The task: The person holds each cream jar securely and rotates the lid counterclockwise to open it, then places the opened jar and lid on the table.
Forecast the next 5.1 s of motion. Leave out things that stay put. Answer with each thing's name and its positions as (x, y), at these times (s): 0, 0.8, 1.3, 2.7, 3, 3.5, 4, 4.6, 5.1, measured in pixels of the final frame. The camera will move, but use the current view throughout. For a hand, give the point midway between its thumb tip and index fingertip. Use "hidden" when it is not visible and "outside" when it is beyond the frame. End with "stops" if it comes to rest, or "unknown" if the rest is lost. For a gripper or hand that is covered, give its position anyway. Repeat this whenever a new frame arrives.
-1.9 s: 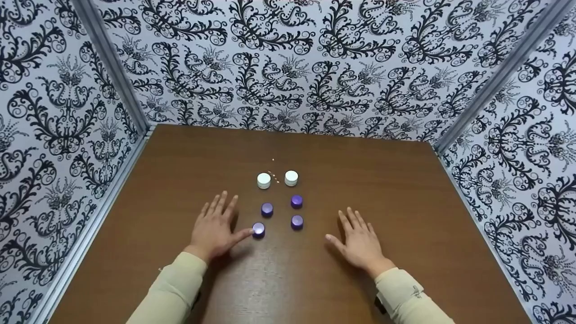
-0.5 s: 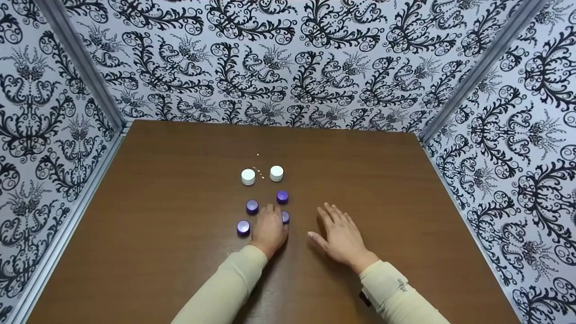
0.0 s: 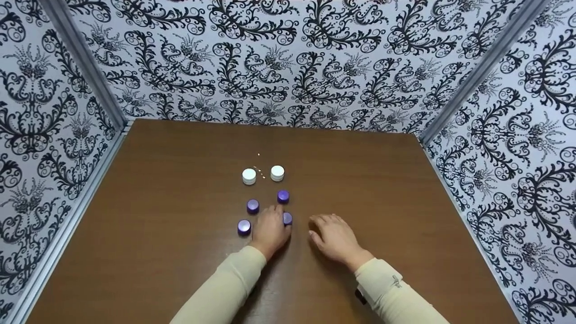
left hand: (286, 221) (287, 227) (287, 232) stops
right hand: (312, 227) (291, 222) (292, 226) stops

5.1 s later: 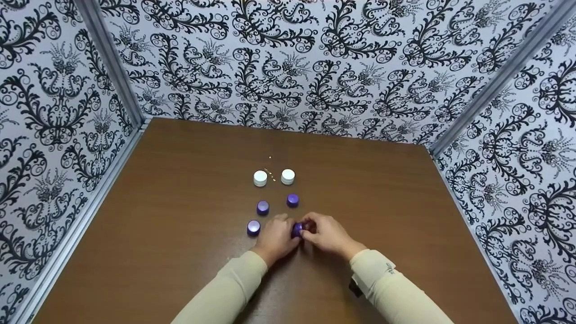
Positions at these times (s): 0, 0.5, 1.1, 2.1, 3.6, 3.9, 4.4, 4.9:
purple jar lid: (299, 229) (299, 229) (298, 229) (299, 230) (300, 231) (302, 229) (309, 224) (309, 223)

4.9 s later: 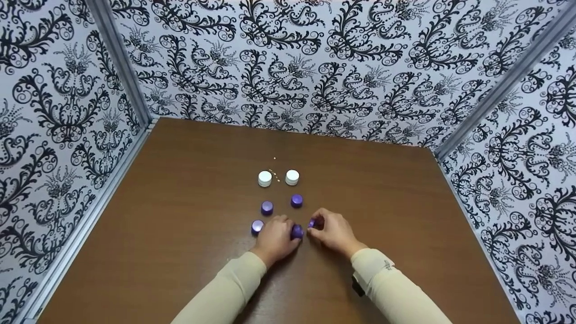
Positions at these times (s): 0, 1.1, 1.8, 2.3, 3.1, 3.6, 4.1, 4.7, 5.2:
left hand: (297, 236) (298, 236) (299, 236) (302, 234) (302, 234) (300, 235) (300, 235) (300, 213) (297, 203)

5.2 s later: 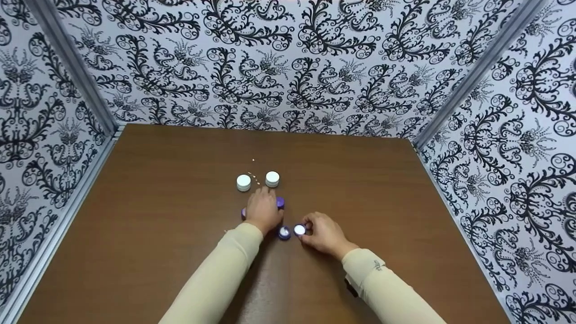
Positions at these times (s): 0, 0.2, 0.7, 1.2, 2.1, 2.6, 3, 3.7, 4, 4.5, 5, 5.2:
small purple cream jar: (280, 205) (280, 205) (280, 205) (280, 205) (277, 211) (276, 217) (277, 218) stops
purple jar lid: (280, 202) (280, 202) (280, 202) (280, 201) (278, 208) (278, 213) (279, 214) (281, 215) (283, 216) stops
left hand: (279, 206) (280, 205) (280, 205) (279, 206) (278, 213) (279, 219) (279, 220) (281, 221) (282, 223) stops
right hand: (304, 234) (303, 234) (304, 234) (304, 234) (304, 234) (304, 234) (303, 234) (294, 216) (285, 219) stops

